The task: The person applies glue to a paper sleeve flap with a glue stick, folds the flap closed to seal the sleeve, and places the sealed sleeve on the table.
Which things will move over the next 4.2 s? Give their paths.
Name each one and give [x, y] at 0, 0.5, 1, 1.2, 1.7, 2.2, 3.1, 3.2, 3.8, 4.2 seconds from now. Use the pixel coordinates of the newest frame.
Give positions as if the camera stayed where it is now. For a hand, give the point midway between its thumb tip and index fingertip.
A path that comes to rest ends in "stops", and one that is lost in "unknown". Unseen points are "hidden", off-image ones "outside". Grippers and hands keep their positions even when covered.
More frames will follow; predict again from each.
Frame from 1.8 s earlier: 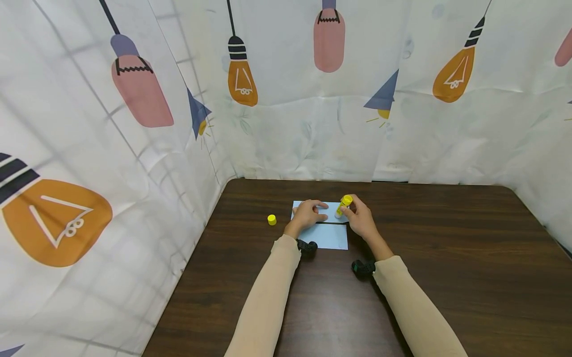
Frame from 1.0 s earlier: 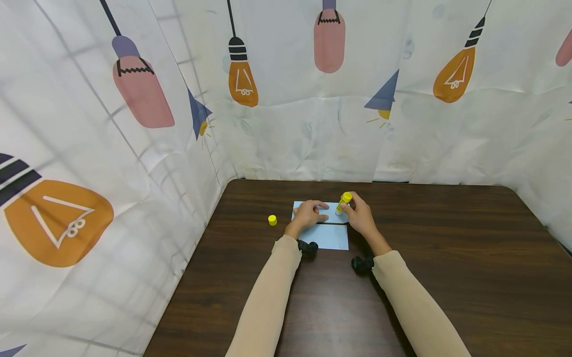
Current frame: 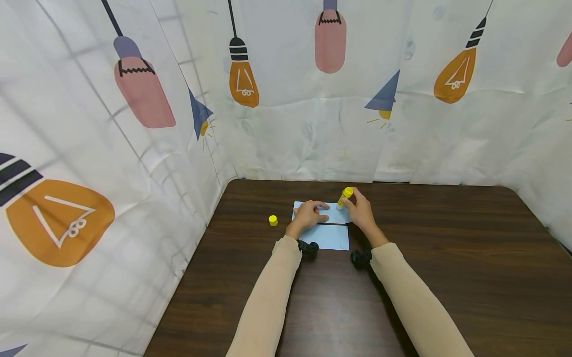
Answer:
right hand: [336, 196] [336, 195] [337, 194] [337, 194] [337, 195] [338, 197] [337, 202] [337, 202] [337, 206] [336, 208]

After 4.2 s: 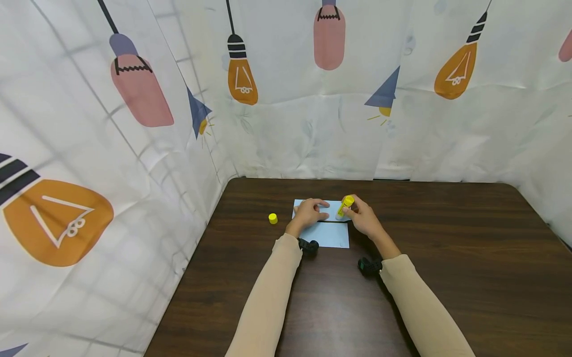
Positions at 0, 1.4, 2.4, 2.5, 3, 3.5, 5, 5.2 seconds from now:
yellow glue stick: [345, 205] [346, 203] [345, 195] [345, 194] [344, 193] [344, 193] [342, 203] [342, 204]
right hand: [335, 206] [337, 201] [336, 194] [336, 194] [336, 191] [336, 192] [333, 202] [333, 203]

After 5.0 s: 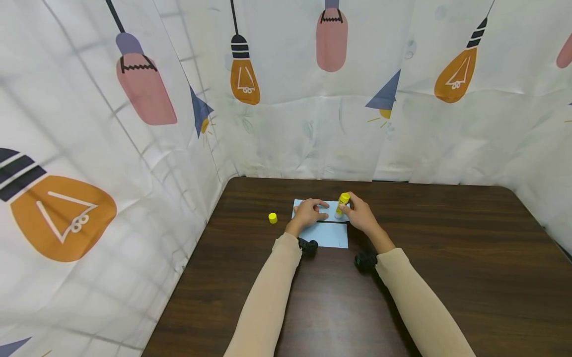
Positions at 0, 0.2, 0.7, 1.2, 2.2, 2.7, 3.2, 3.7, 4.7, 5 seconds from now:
yellow glue stick: [342, 203] [342, 204] [343, 206] [348, 207] [359, 206] [365, 205] [373, 203] stops
left hand: [321, 211] [321, 211] [321, 212] [321, 212] [321, 212] [321, 212] [321, 213] [321, 213] [332, 208] [336, 210]
right hand: [333, 202] [333, 204] [334, 205] [337, 206] [354, 202] [362, 203] [372, 202] stops

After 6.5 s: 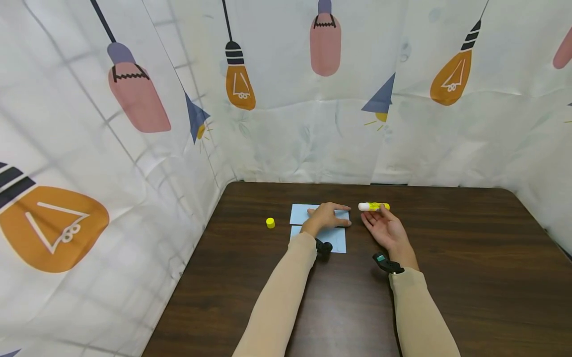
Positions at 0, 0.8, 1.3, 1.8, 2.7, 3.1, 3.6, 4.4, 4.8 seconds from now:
left hand: [343, 216] [342, 216] [339, 215] [335, 213] stops

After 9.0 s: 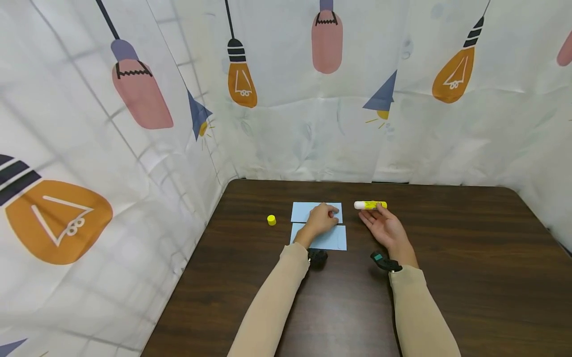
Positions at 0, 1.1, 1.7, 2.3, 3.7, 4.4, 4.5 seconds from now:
yellow glue stick: [370, 205] [366, 203] [353, 205] [343, 209] [336, 206] stops
left hand: [331, 217] [327, 213] [329, 213] [329, 210] [323, 207] stops
right hand: [370, 204] [369, 205] [353, 207] [342, 211] stops

